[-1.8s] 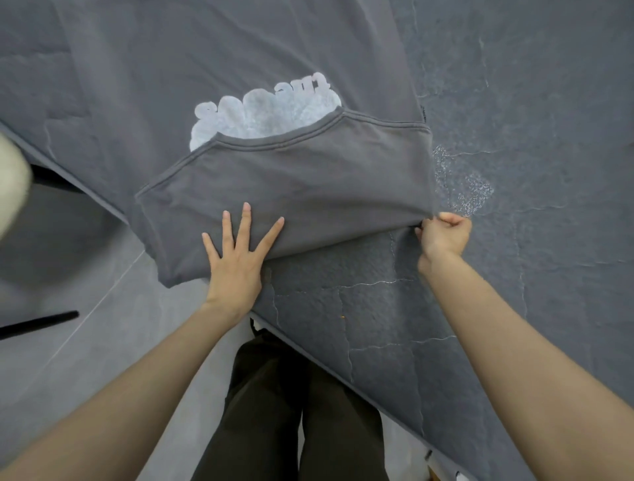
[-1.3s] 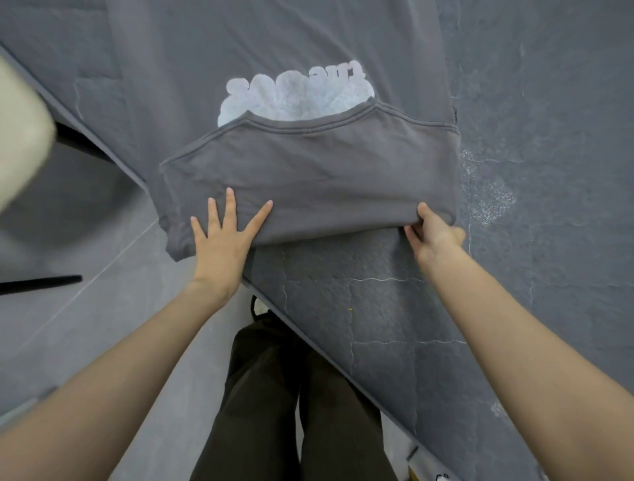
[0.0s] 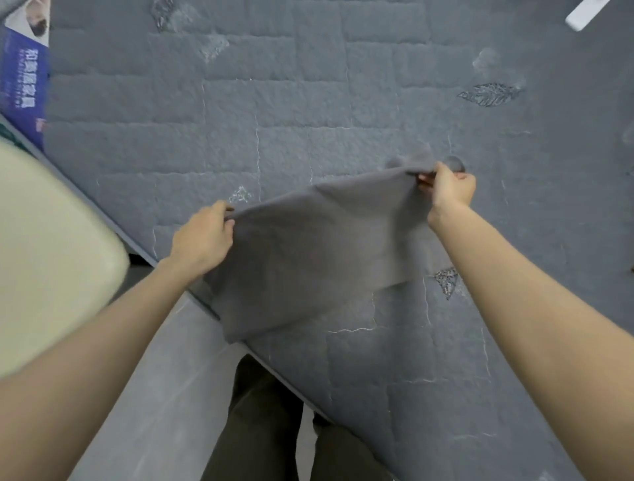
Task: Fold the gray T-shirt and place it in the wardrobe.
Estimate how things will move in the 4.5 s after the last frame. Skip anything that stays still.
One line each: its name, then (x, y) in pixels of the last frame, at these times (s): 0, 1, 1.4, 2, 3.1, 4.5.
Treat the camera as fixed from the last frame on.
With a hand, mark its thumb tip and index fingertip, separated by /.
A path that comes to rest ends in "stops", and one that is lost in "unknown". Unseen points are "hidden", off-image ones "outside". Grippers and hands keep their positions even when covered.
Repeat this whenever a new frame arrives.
gray T-shirt: (322, 248) (352, 233) (355, 254) (353, 266) (429, 465) (401, 361)
left hand: (226, 219)/(227, 208) (333, 202)/(316, 178) (324, 243)/(306, 243) (296, 269)/(293, 256) (396, 395)/(399, 358) (364, 344)/(347, 330)
right hand: (435, 167)/(438, 169) (337, 273)/(345, 283) (385, 301)/(382, 311) (356, 333)/(362, 330) (519, 466)/(553, 447) (431, 397)/(443, 398)

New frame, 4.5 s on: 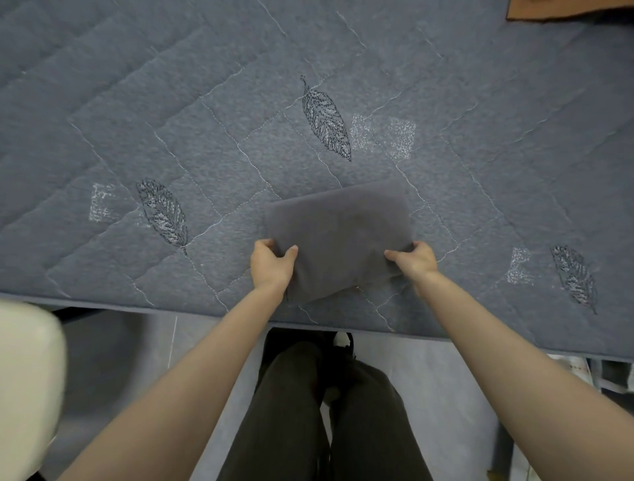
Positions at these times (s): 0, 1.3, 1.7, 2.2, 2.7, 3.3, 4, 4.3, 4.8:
gray T-shirt: (340, 240) (336, 235) (337, 235) (319, 282) outside hidden hidden hidden hidden
left hand: (295, 246)/(276, 246) (299, 232)/(275, 206) (296, 229)/(273, 205) (251, 311)/(209, 297) outside unknown
right hand: (384, 252)/(400, 247) (365, 225)/(397, 193) (357, 224)/(383, 188) (351, 257)/(352, 202) outside unknown

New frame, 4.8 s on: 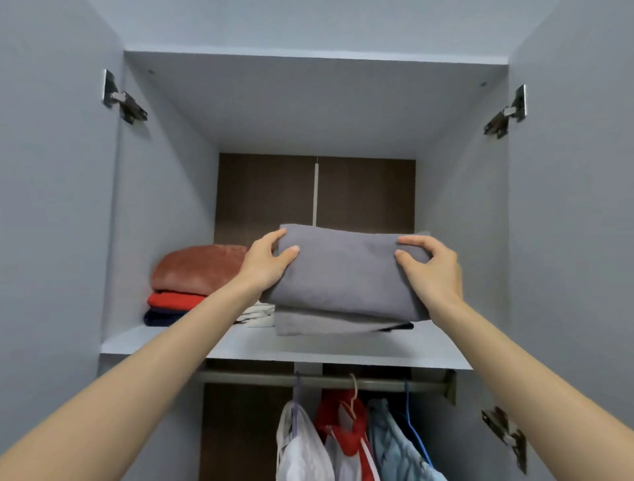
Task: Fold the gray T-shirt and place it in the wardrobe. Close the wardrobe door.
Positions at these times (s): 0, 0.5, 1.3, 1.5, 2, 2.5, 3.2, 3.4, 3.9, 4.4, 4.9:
gray T-shirt: (347, 276) (322, 231) (326, 257) (329, 260) stops
left hand: (297, 246)/(285, 228) (294, 214)/(286, 205) (319, 246)/(326, 246) (322, 255)/(326, 250) (326, 245)/(329, 236) (350, 291)/(353, 270) (408, 455)/(409, 399) outside unknown
right hand: (399, 248)/(397, 238) (358, 215)/(359, 209) (341, 242)/(339, 233) (346, 253)/(344, 251) (360, 248)/(356, 241) (401, 304)/(391, 293) (509, 479)/(483, 448) outside unknown

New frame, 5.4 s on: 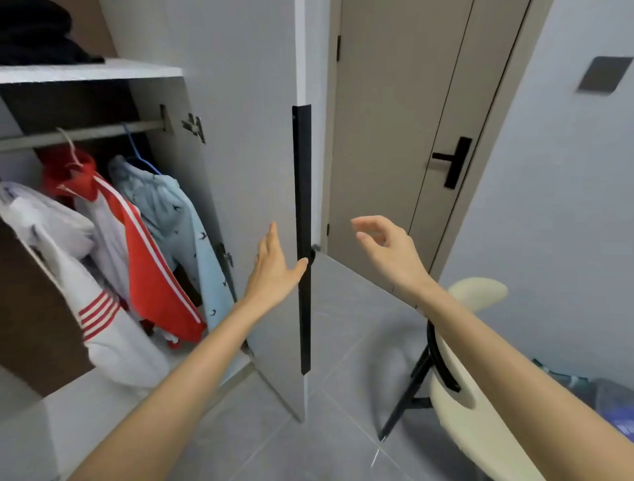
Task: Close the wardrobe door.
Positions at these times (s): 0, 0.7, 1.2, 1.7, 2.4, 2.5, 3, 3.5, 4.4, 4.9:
wardrobe door with black handle: (253, 183) (265, 169) (213, 158) (133, 152) (134, 159) (137, 156) (120, 215) stops
left hand: (306, 256)/(270, 221) (316, 213)/(268, 183) (232, 245)/(213, 239) (88, 249)/(67, 242) (52, 224)/(45, 212) (50, 223)/(44, 210) (6, 243)/outside outside outside outside
right hand: (360, 233)/(350, 222) (300, 160)/(302, 163) (211, 182)/(213, 184) (31, 184)/(35, 183) outside/(4, 164) outside/(4, 162) (3, 169)/(0, 173) outside unknown

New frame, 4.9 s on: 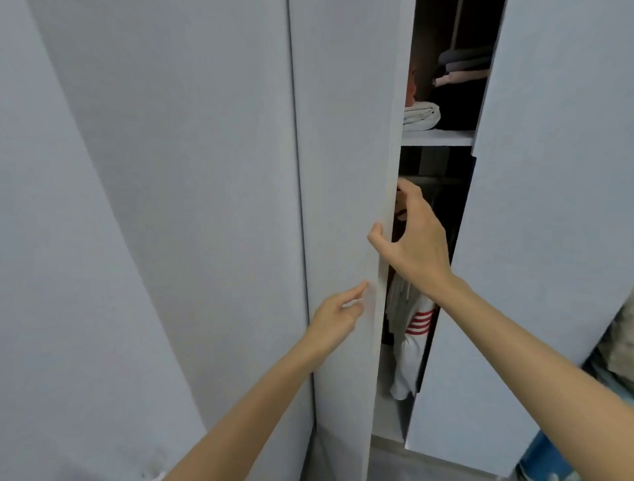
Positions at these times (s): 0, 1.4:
plain white wardrobe door: (347, 228) (348, 182)
left hand: (362, 299)/(366, 273) (429, 222)/(433, 176)
right hand: (371, 222)/(393, 176) (458, 177)/(474, 136)

